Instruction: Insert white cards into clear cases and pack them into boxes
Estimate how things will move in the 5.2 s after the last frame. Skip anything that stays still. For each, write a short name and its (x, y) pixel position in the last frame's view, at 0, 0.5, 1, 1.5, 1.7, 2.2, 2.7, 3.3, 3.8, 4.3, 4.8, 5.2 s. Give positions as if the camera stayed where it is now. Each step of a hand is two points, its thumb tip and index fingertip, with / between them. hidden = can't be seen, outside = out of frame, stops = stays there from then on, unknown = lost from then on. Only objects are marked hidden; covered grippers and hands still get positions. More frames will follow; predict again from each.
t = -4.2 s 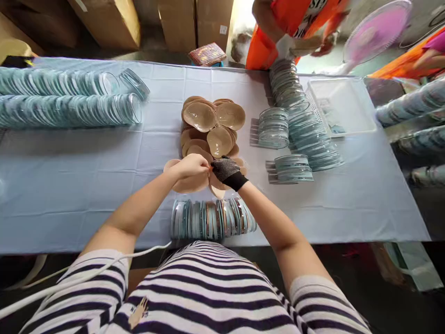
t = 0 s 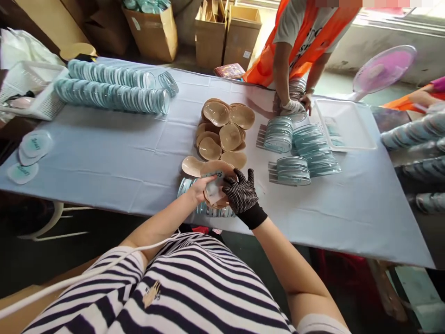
beige adhesive bra cup pair: (217, 176) (184, 171) (201, 169) (213, 215) (212, 217) (199, 218) (198, 211) (203, 208) stops
small white printed card: (214, 188) (180, 180) (196, 177) (205, 219) (204, 221) hidden hidden hidden hidden hidden hidden hidden
left hand: (216, 176)/(220, 175) (183, 168)/(183, 168) (181, 170)/(189, 170) (193, 199)/(201, 200) (193, 203)/(201, 201) (193, 206)/(195, 204) (194, 205)/(208, 190) (191, 211)/(210, 194) (191, 209)/(209, 193) stops
right hand: (225, 189)/(223, 189) (180, 183)/(192, 178) (199, 182)/(207, 180) (208, 229)/(217, 224) (207, 230)/(216, 225) (195, 233)/(202, 223) (198, 222)/(204, 214) (200, 215)/(203, 215) (199, 216)/(199, 215) stops

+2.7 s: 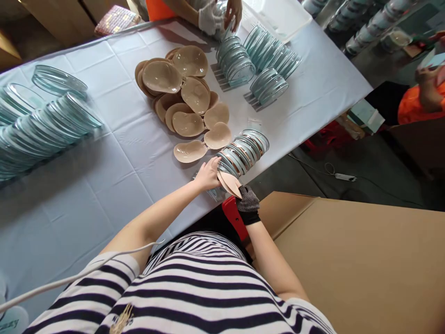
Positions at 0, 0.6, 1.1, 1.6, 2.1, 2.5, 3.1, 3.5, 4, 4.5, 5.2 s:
beige adhesive bra cup pair: (203, 145) (203, 145) (203, 145) (203, 145) (203, 145) (203, 145) (203, 145) (203, 145) (203, 145) (203, 152) (190, 185)
left hand: (223, 182)/(223, 161) (226, 188)/(227, 163) (225, 187)/(225, 162) (224, 186)/(224, 162) (223, 186)/(223, 161) (223, 186)/(223, 162) (222, 185)/(224, 164) (224, 186)/(230, 175) (222, 178)/(228, 163) (202, 148)/(203, 152) (181, 170)/(187, 174)
right hand: (238, 191)/(235, 181) (232, 185)/(233, 183) (232, 186)/(231, 186) (231, 188)/(232, 189) (231, 185)/(231, 187) (231, 186)/(231, 186) (226, 188)/(225, 184) (226, 187)/(227, 186) (252, 133)/(249, 130) (209, 148)/(205, 146) (190, 166)/(197, 169)

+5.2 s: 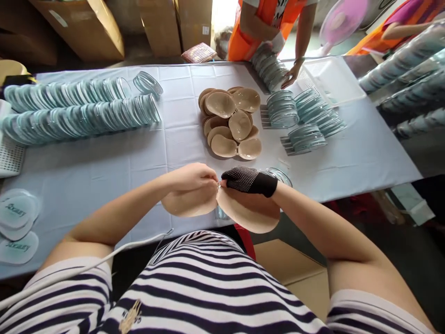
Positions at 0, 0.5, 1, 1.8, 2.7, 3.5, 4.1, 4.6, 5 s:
beige adhesive bra cup pair: (220, 199) (213, 209) (195, 225) (199, 205) (201, 189) (214, 191) (212, 206) (205, 200) (210, 193)
small white printed card: hidden hidden hidden hidden (284, 166) (213, 184) (215, 207) (202, 203) (211, 200)
left hand: (215, 183)/(217, 188) (210, 199)/(211, 208) (210, 208)/(212, 214) unknown
right hand: (221, 182)/(224, 187) (222, 180)/(220, 183) (218, 203)/(207, 196) (202, 230)/(197, 228) (284, 173)/(288, 161) (217, 195)/(214, 195) (233, 198)/(235, 196) (206, 217)/(206, 206) (219, 203)/(230, 189)

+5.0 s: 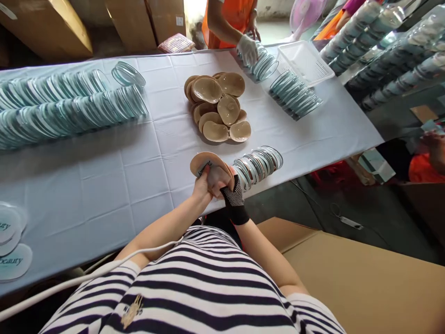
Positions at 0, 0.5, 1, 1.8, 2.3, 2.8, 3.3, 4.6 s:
beige adhesive bra cup pair: (211, 170) (231, 180) (249, 190) (234, 201) (226, 195) (229, 192) (226, 191) hidden
small white printed card: (213, 174) (230, 183) (245, 192) hidden hidden hidden hidden hidden
left hand: (207, 165)/(210, 169) (215, 163)/(213, 156) (227, 195)/(227, 188) (225, 188)/(225, 185) (223, 191)/(227, 181) (223, 194)/(228, 179) (222, 193)/(224, 183) (225, 190)/(227, 188)

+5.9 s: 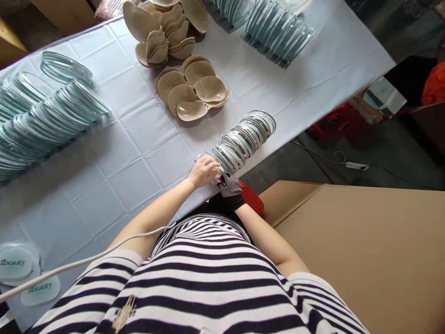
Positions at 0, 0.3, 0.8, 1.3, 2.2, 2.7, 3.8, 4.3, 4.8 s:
row of clear plastic cases: (238, 147) (241, 144) (242, 138) (249, 124) (257, 107) (253, 115) (249, 120) (249, 122) (249, 117)
left hand: (219, 171)/(220, 168) (216, 181)/(223, 162) (231, 180)/(234, 161) (239, 107)/(239, 113) (242, 103)/(238, 114) (241, 103)/(239, 109) (243, 109)/(242, 106) (243, 115)/(240, 108) (246, 114)/(243, 107)
right hand: (218, 179)/(218, 180) (236, 159)/(236, 157) (237, 118)/(242, 111) (246, 124)/(241, 125) (247, 119)/(247, 125) (231, 112)/(234, 118) (242, 121)/(244, 128) (252, 148)/(249, 148) (229, 140)/(227, 143)

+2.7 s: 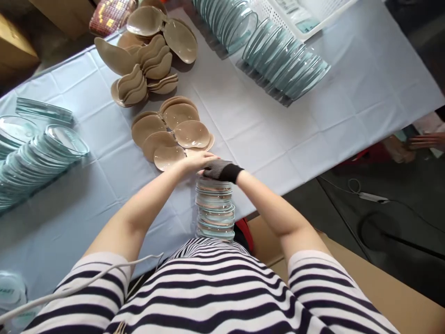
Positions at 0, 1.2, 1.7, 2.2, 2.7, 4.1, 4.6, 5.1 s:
row of clear plastic cases: (215, 202) (215, 202) (216, 198) (216, 197) (214, 199) (212, 195) (204, 196) (204, 190)
left hand: (218, 161)/(219, 161) (220, 167)/(222, 159) (220, 171)/(220, 159) (224, 171)/(224, 159) (221, 179)/(220, 157) (209, 238)/(220, 224) (208, 234)/(209, 213) (205, 230)/(210, 220)
right hand: (206, 169)/(211, 173) (219, 178)/(222, 184) (233, 201)/(230, 200) (204, 198)/(202, 198) (236, 202)/(235, 202) (230, 233)/(227, 227) unknown

